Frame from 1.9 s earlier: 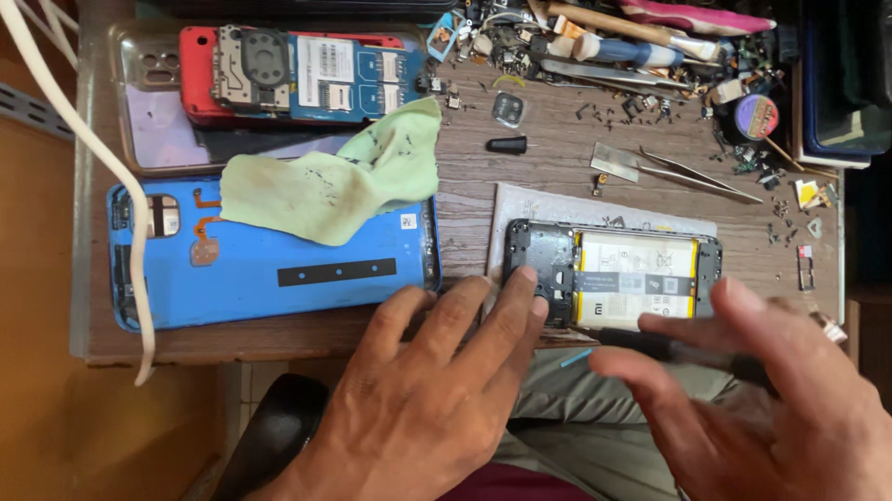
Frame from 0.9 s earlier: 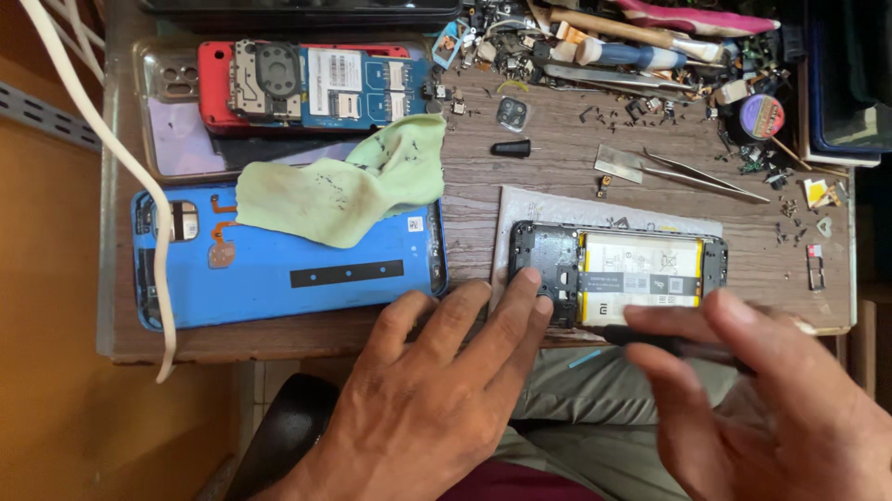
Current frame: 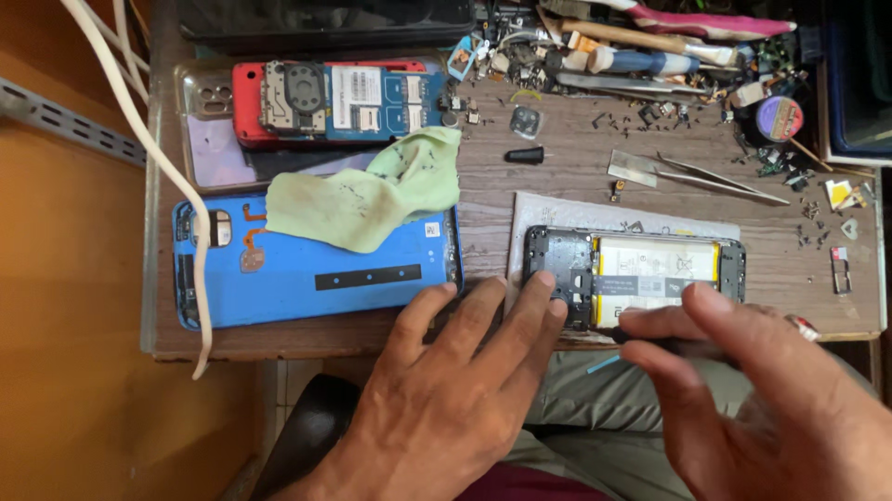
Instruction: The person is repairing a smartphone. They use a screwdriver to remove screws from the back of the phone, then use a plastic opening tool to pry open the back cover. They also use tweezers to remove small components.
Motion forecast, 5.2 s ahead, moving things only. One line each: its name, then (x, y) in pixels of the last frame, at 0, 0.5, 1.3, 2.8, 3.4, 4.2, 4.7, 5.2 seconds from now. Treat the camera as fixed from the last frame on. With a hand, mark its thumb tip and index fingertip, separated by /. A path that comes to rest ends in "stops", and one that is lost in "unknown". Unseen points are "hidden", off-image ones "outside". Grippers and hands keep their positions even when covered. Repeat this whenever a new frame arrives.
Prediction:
black precision screwdriver: (686, 347) (757, 285) (488, 192) (595, 230) (581, 226) (577, 208) (726, 206) (704, 219)
left hand: (525, 372)/(548, 304) (531, 399)/(548, 314) (532, 389)/(531, 338) (531, 376)/(546, 301) stops
right hand: (647, 359)/(710, 288) (669, 279)/(651, 257) (479, 208)/(500, 193) (618, 233)/(572, 224) (574, 239)/(560, 219) (580, 222)/(565, 209) (692, 197)/(775, 137) (688, 236)/(831, 164)

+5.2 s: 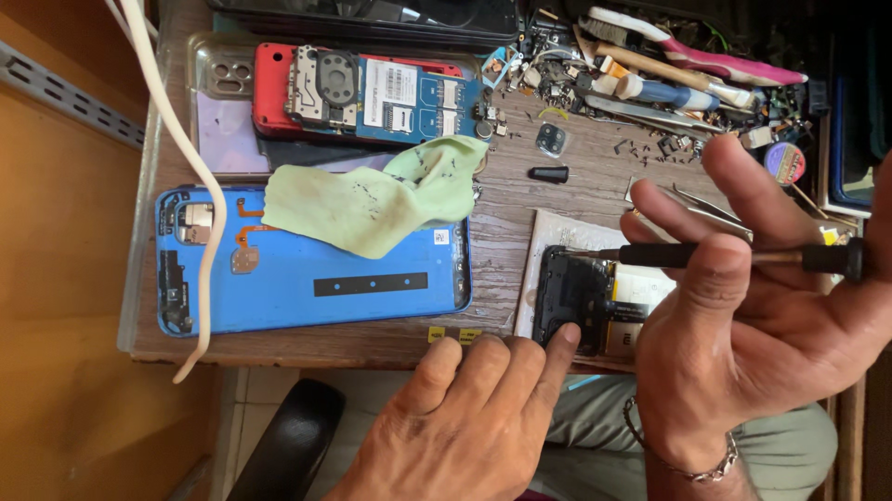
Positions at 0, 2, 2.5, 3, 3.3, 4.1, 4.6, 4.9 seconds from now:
black precision screwdriver: (725, 256) hidden (678, 223) (661, 216) (627, 197) (531, 240) (522, 201) (543, 200)
right hand: (711, 272)/(852, 216) (541, 276)/(542, 222) (597, 232)/(691, 46) (597, 232)/(699, 125) (573, 212)/(575, 158) (520, 246)/(511, 222) (532, 217)/(522, 208) (540, 215)/(533, 201)

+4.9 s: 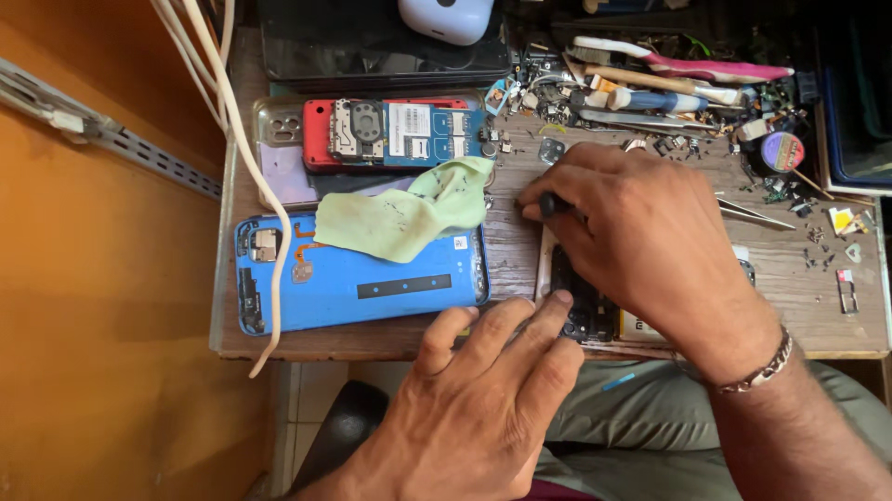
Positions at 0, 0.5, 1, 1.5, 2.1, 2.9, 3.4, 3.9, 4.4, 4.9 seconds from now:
black precision screwdriver: (549, 205) (510, 211) (648, 314) (623, 372) (633, 367) (729, 353) (713, 358) (714, 363) (691, 361) (666, 347)
left hand: (540, 402)/(566, 341) (530, 406)/(554, 348) (521, 403)/(547, 339) (543, 420)/(552, 333) (557, 438)/(553, 330) (553, 343)/(567, 319) (559, 340)/(563, 323) (556, 340)/(562, 323) stops
right hand: (548, 218)/(541, 207) (517, 232)/(537, 213) (599, 312)/(614, 300) (603, 343)/(593, 332) (622, 355)/(609, 317) (701, 355)/(850, 329) (669, 361)/(820, 353) (660, 381)/(817, 365) (649, 387)/(760, 336) (624, 363)/(730, 307)

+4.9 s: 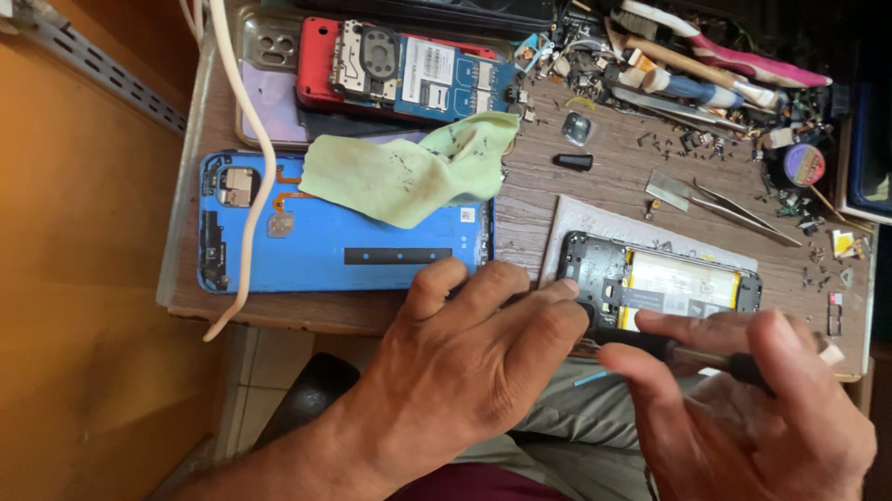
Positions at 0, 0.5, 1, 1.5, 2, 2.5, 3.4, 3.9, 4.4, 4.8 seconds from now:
black precision screwdriver: (680, 355) (679, 373) (661, 370) (656, 360) (662, 359) (552, 177) (561, 190) (654, 181) (642, 307) (625, 318)
left hand: (554, 339)/(568, 318) (544, 346)/(565, 323) (545, 353)/(561, 318) (540, 345)/(568, 304) (541, 348)/(567, 304) (540, 358)/(561, 317) (536, 371)/(550, 331) (538, 365)/(553, 323) (546, 357)/(549, 325) (547, 358)/(548, 327)
right hand: (624, 365)/(769, 321) (643, 354)/(762, 309) (612, 379)/(724, 334) (613, 365)/(702, 291) (615, 355)/(741, 320) (542, 199)/(550, 186) (538, 195)/(542, 179) (605, 192)/(626, 178) (612, 299)/(626, 283) (615, 323)/(611, 293)

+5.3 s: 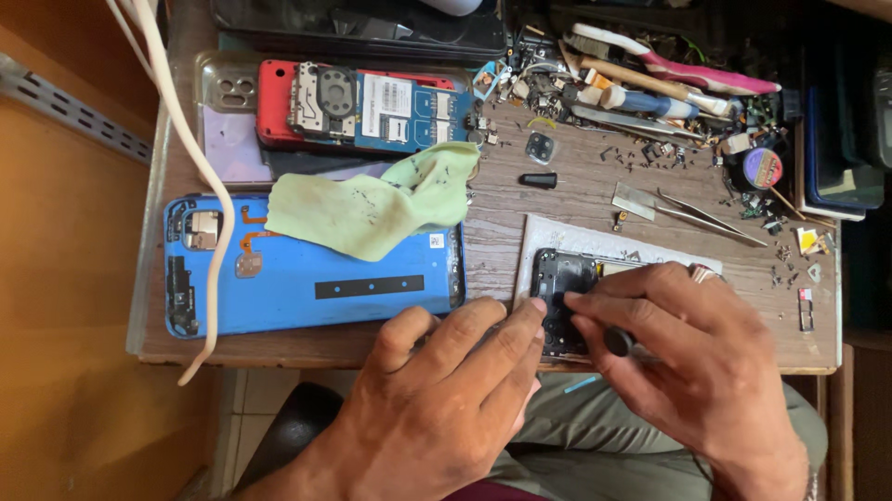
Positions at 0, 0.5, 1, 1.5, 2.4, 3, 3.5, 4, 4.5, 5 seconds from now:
black precision screwdriver: (616, 338) (605, 332) (620, 349) (618, 376) (732, 321) (705, 318) (686, 320) (684, 329) (680, 328) (688, 331)
right hand: (596, 339)/(584, 296) (585, 330)/(582, 300) (605, 347)/(590, 307) (597, 362)/(579, 314) (717, 317)/(866, 289) (685, 318)/(838, 281) (652, 331)/(791, 259) (647, 331)/(800, 256) (648, 339)/(797, 270) (651, 339)/(814, 268)

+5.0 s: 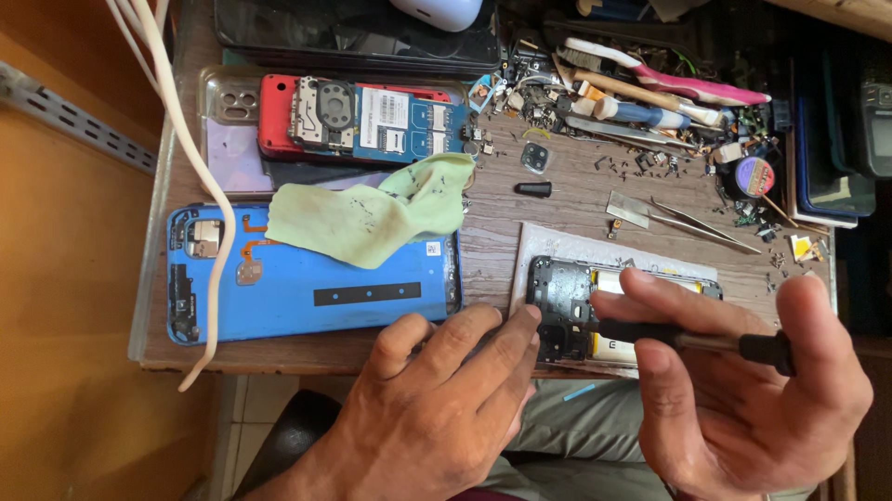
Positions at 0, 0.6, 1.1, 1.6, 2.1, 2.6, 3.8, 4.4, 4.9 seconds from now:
black precision screwdriver: (680, 337) (679, 337) (645, 330) hidden hidden hidden (754, 309) (620, 224) (620, 224)
left hand: (520, 383)/(520, 339) (521, 384)/(522, 341) (515, 391)/(521, 344) (503, 376)/(509, 334) (482, 364)/(491, 335) (494, 361)/(499, 332) (526, 372)/(530, 335) (523, 368)/(553, 291) (541, 354)/(583, 261)
right hand: (645, 346)/(799, 275) (644, 342)/(791, 279) (614, 340)/(726, 269) (557, 338)/(610, 289) (574, 361)/(626, 285) (575, 344)/(620, 274) (655, 293)/(791, 209) (664, 291)/(666, 217) (646, 374)/(641, 282)

